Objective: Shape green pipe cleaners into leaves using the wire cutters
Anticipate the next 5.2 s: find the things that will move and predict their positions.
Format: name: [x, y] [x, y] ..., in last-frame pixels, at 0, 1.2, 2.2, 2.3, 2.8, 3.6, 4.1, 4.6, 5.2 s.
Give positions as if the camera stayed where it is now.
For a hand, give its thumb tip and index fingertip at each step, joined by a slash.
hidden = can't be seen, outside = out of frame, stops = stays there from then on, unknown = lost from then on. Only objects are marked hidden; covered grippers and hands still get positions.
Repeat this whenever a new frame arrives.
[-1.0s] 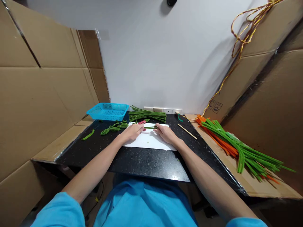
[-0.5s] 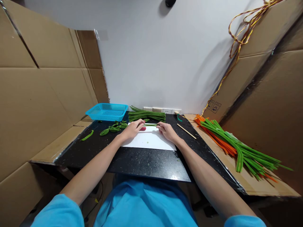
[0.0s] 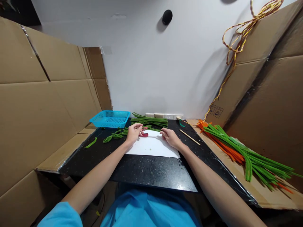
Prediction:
left hand: [144, 126]/[142, 126] [144, 127]/[143, 128] [146, 131]/[145, 132] [146, 130]/[145, 132] [149, 134]/[150, 134] [152, 135]/[149, 141] [150, 133]/[149, 136] [150, 133]/[148, 139] [150, 129]/[147, 137]
right hand: [161, 132]/[162, 135] [159, 134]/[161, 139] [159, 134]/[159, 134] [159, 133]/[159, 134] [162, 128]/[164, 132] [163, 126]/[166, 130] [164, 126]/[167, 130] [163, 126]/[167, 130] [165, 125]/[166, 125]

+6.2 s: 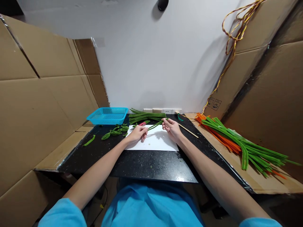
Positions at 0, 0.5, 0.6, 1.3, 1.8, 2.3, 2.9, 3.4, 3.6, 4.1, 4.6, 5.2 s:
left hand: [151, 127]/[146, 135] [149, 127]/[144, 132] [149, 127]/[144, 131] [146, 124]/[142, 130] [145, 124]/[140, 131] [148, 130]/[141, 137] [147, 130]/[141, 136] [148, 130]/[142, 136] [149, 130]/[143, 136] [151, 130]/[145, 136] [153, 129]/[149, 136] [155, 133]/[154, 136]
right hand: [163, 120]/[163, 120] [164, 117]/[162, 120] [164, 117]/[162, 120] [161, 124]/[162, 124] [160, 126]/[161, 126] [163, 125]/[163, 125] [163, 127]/[164, 126] [164, 125]/[164, 125] [166, 124]/[166, 123] [161, 128]/[160, 126] [155, 128]/[155, 128] [154, 132]/[155, 131]

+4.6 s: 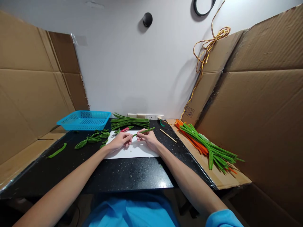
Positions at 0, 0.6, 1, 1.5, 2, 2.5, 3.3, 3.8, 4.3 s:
folded green pipe cleaner: [141, 132] [142, 134] [142, 133] [140, 133] [137, 134] [137, 134] [134, 136] [124, 144] [125, 142]
right hand: [137, 134]/[138, 134] [136, 138]/[138, 137] [136, 137]/[138, 136] [136, 135]/[137, 134] [143, 126]/[143, 133] [144, 127]/[147, 132] [134, 133]/[138, 140] [133, 131]/[135, 136] [133, 132]/[135, 138]

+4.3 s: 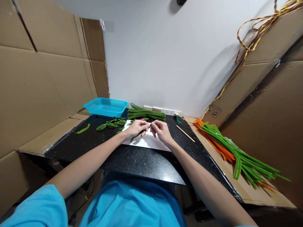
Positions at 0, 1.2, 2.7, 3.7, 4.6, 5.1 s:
folded green pipe cleaner: [142, 131] [154, 124] stops
right hand: [151, 123]/[152, 129] [156, 119]/[155, 124] [157, 120]/[156, 119] [153, 123]/[154, 125] [153, 122]/[155, 126] [151, 123]/[153, 126]

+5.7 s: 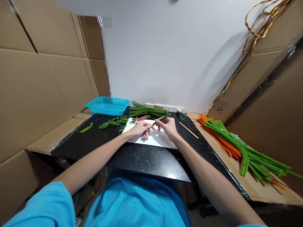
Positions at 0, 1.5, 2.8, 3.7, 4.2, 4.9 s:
left hand: [156, 124]/[154, 130] [157, 124]/[154, 130] [150, 123]/[151, 122] [156, 125]/[155, 125] [154, 123]/[153, 123] [153, 120]/[151, 121]
right hand: [154, 119]/[156, 122] [169, 114]/[165, 118] [155, 122]/[156, 124] [157, 117]/[158, 122] [154, 118]/[156, 121] [154, 119]/[156, 120]

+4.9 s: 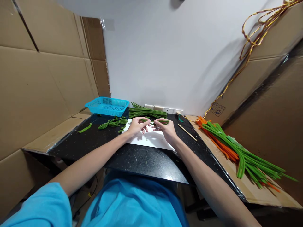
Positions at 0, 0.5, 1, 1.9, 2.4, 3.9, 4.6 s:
left hand: [153, 121]/[150, 123] [154, 123]/[151, 125] [153, 122]/[152, 124] [155, 127]/[152, 130] [155, 126]/[152, 130] [151, 125]/[148, 127] [152, 126]/[149, 128]
right hand: [154, 120]/[155, 122] [154, 121]/[155, 121] [154, 121]/[155, 122] [152, 129]/[153, 127] [152, 126]/[154, 128] [153, 128]/[148, 128] [153, 127]/[148, 128]

